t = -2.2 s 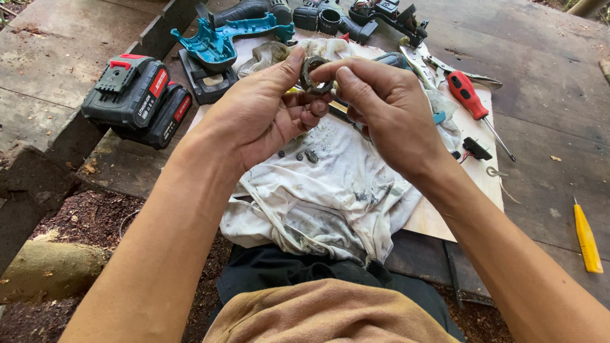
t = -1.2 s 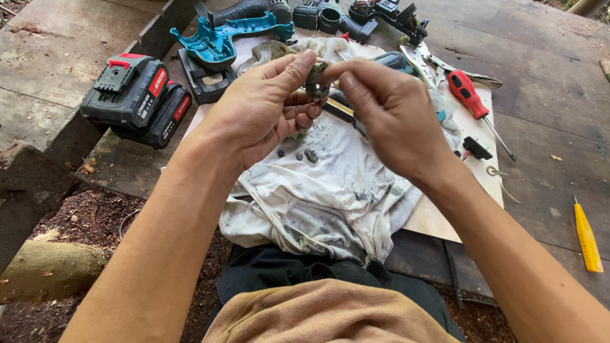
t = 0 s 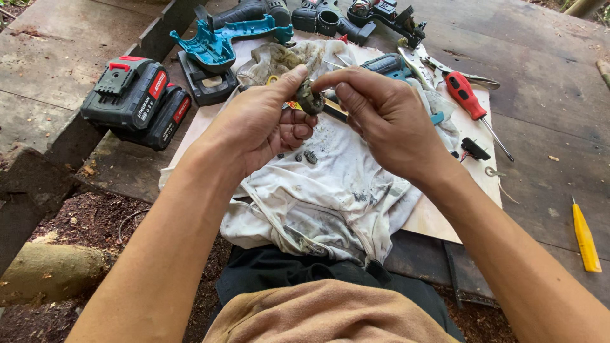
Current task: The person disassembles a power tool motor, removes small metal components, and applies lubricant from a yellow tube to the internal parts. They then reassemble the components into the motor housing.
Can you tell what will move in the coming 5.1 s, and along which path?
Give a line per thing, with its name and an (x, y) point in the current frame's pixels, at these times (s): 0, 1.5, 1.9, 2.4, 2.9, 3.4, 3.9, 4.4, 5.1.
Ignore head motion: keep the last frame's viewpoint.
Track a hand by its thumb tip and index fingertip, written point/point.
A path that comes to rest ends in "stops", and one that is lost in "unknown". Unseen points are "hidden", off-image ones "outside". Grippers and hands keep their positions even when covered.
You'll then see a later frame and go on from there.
metal ring gear: (309, 97) (302, 84) (301, 88) (300, 82) (297, 83) (303, 84) (311, 85) (305, 86) (302, 88)
left hand: (298, 68)/(312, 96) (294, 93)/(308, 65) (300, 99)/(308, 70) (293, 70)/(308, 82) (296, 75)/(305, 76) (302, 97)/(305, 66) (310, 92)/(305, 74) (287, 61)/(308, 90) (288, 62)/(306, 89)
right hand: (338, 93)/(320, 92) (331, 77)/(297, 88) (349, 75)/(307, 97) (346, 76)/(306, 86) (340, 80)/(303, 90) (370, 67)/(313, 83) (369, 63)/(317, 92) (339, 80)/(317, 77) (326, 108)/(316, 88)

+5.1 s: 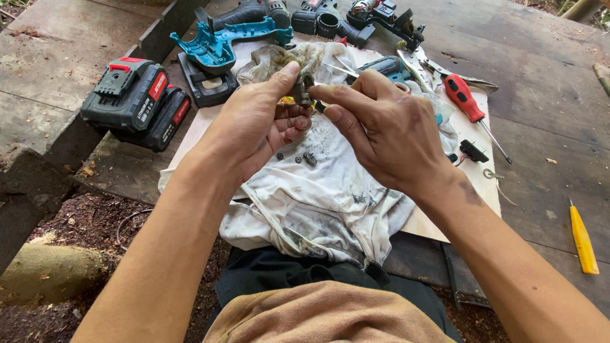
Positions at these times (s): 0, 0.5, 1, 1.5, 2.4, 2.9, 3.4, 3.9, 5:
metal ring gear: (303, 90) (307, 95) (301, 94) (296, 91) (305, 101) (315, 95) (333, 104) (338, 92) (326, 71)
cylindrical drill gearbox housing: (296, 132) (296, 132) (296, 132) (296, 132) (296, 132) (296, 132) (299, 130) (294, 105) (297, 94)
left hand: (289, 64)/(307, 90) (295, 70)/(308, 97) (293, 64)/(302, 102) (291, 98)/(298, 73) (302, 110)/(307, 84) (301, 100)/(309, 78) (282, 123)/(303, 111) (288, 107)/(303, 74) (328, 114)/(297, 69)
right hand: (327, 110)/(317, 90) (331, 116)/(320, 99) (330, 120)/(314, 99) (336, 92)/(304, 100) (322, 112)/(327, 100) (327, 108)/(333, 102) (346, 115)/(349, 108) (353, 102)/(355, 97) (344, 82)/(346, 76)

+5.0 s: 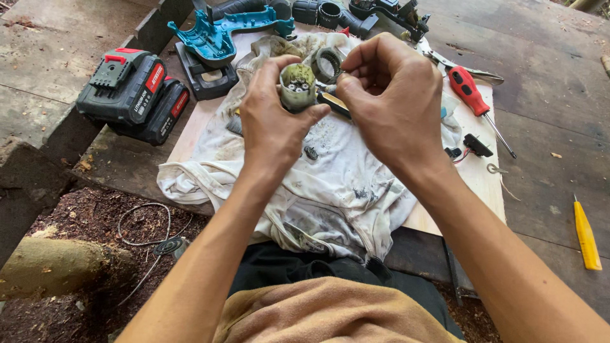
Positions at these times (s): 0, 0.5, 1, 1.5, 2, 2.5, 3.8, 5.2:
metal ring gear: (328, 65) (320, 86) (323, 88) (320, 91) (320, 89) (321, 89) (322, 91) (369, 61)
cylindrical drill gearbox housing: (297, 88) (316, 99) (318, 100) (318, 100) (316, 102) (317, 102) (320, 102) (309, 96)
left hand: (329, 109)/(298, 63) (336, 112)/(312, 66) (338, 114)/(315, 68) (339, 116)/(313, 68) (339, 114)/(313, 69) (335, 114)/(313, 68) (341, 121)/(317, 71) (335, 118)/(309, 71)
right hand: (346, 76)/(348, 70) (336, 92)/(341, 87) (343, 100)/(338, 70) (339, 97)/(332, 74) (320, 101)/(328, 74) (322, 100)/(337, 77) (330, 77)/(336, 66) (364, 68)/(360, 73)

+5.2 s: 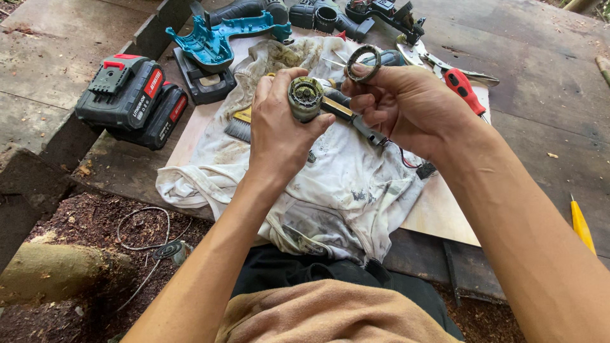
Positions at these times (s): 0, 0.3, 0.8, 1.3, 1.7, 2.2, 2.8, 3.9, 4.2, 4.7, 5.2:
metal ring gear: (363, 64) (360, 63) (322, 84) (315, 92) (313, 97) (313, 98) (317, 94) (312, 95) (312, 95) (310, 96) (305, 97)
cylindrical drill gearbox housing: (305, 99) (306, 99) (312, 101) (313, 104) (313, 108) (314, 108) (315, 102) (310, 104) (311, 103) (310, 103) (304, 103)
right hand: (359, 71)/(354, 76) (357, 69)/(354, 77) (332, 79)/(335, 77) (325, 78)/(330, 72) (316, 87)/(319, 68) (316, 100)/(307, 81) (339, 83)/(334, 66) (322, 102)/(320, 81) (331, 92)/(326, 74) (321, 96)/(319, 77) (318, 97)/(312, 79)

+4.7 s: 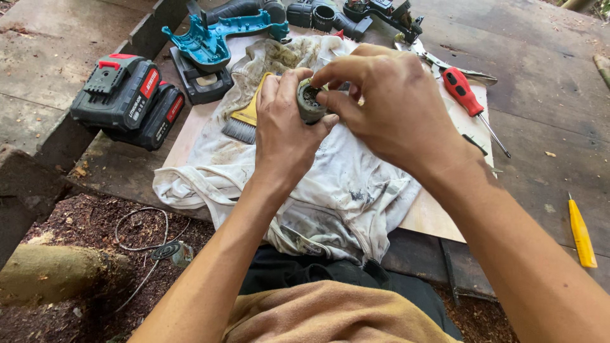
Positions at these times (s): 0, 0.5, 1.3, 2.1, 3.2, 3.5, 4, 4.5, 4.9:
metal ring gear: (311, 95) (306, 96) (305, 89) (311, 97) (289, 63) (284, 61) (293, 71) (300, 83) (314, 99)
cylindrical drill gearbox housing: (310, 103) (305, 103) (304, 98) (310, 104) (290, 80) (286, 79) (293, 84) (299, 94) (309, 107)
left hand: (335, 120)/(308, 72) (332, 120)/(305, 74) (328, 119)/(301, 71) (332, 123)/(307, 75) (321, 89)/(299, 75) (314, 84)/(296, 67) (323, 98)/(298, 67) (321, 113)/(298, 60) (331, 129)/(311, 73)
right hand: (322, 95)/(319, 77) (318, 97)/(312, 78) (319, 82)/(314, 70) (335, 81)/(329, 72) (328, 78)/(327, 76) (318, 70)/(319, 72) (317, 72)/(317, 79) (324, 83)/(323, 84) (342, 85)/(330, 78)

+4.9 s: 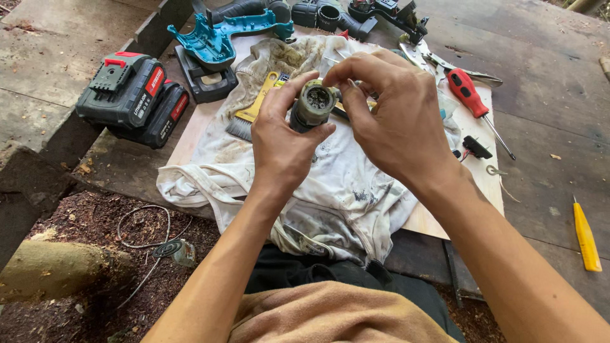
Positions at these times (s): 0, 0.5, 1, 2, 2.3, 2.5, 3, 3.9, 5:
metal ring gear: (317, 98) (289, 61) (327, 7) (318, 51) (318, 64) (321, 57) (320, 65) (323, 66) (308, 56)
cylindrical drill gearbox housing: (313, 106) (293, 80) (327, 34) (316, 66) (318, 74) (320, 69) (318, 74) (320, 75) (309, 75)
left hand: (334, 128)/(315, 72) (320, 93)/(301, 57) (357, 59)/(326, 15) (332, 94)/(320, 40) (335, 104)/(322, 49) (341, 98)/(324, 41) (337, 100)/(325, 41) (338, 103)/(323, 47) (328, 92)/(317, 60)
right hand: (346, 84)/(334, 76) (340, 113)/(339, 87) (318, 111)/(315, 100) (308, 133)/(301, 109) (307, 134)/(304, 115) (312, 122)/(326, 106) (314, 127)/(310, 103) (309, 130)/(312, 85) (302, 141)/(320, 83)

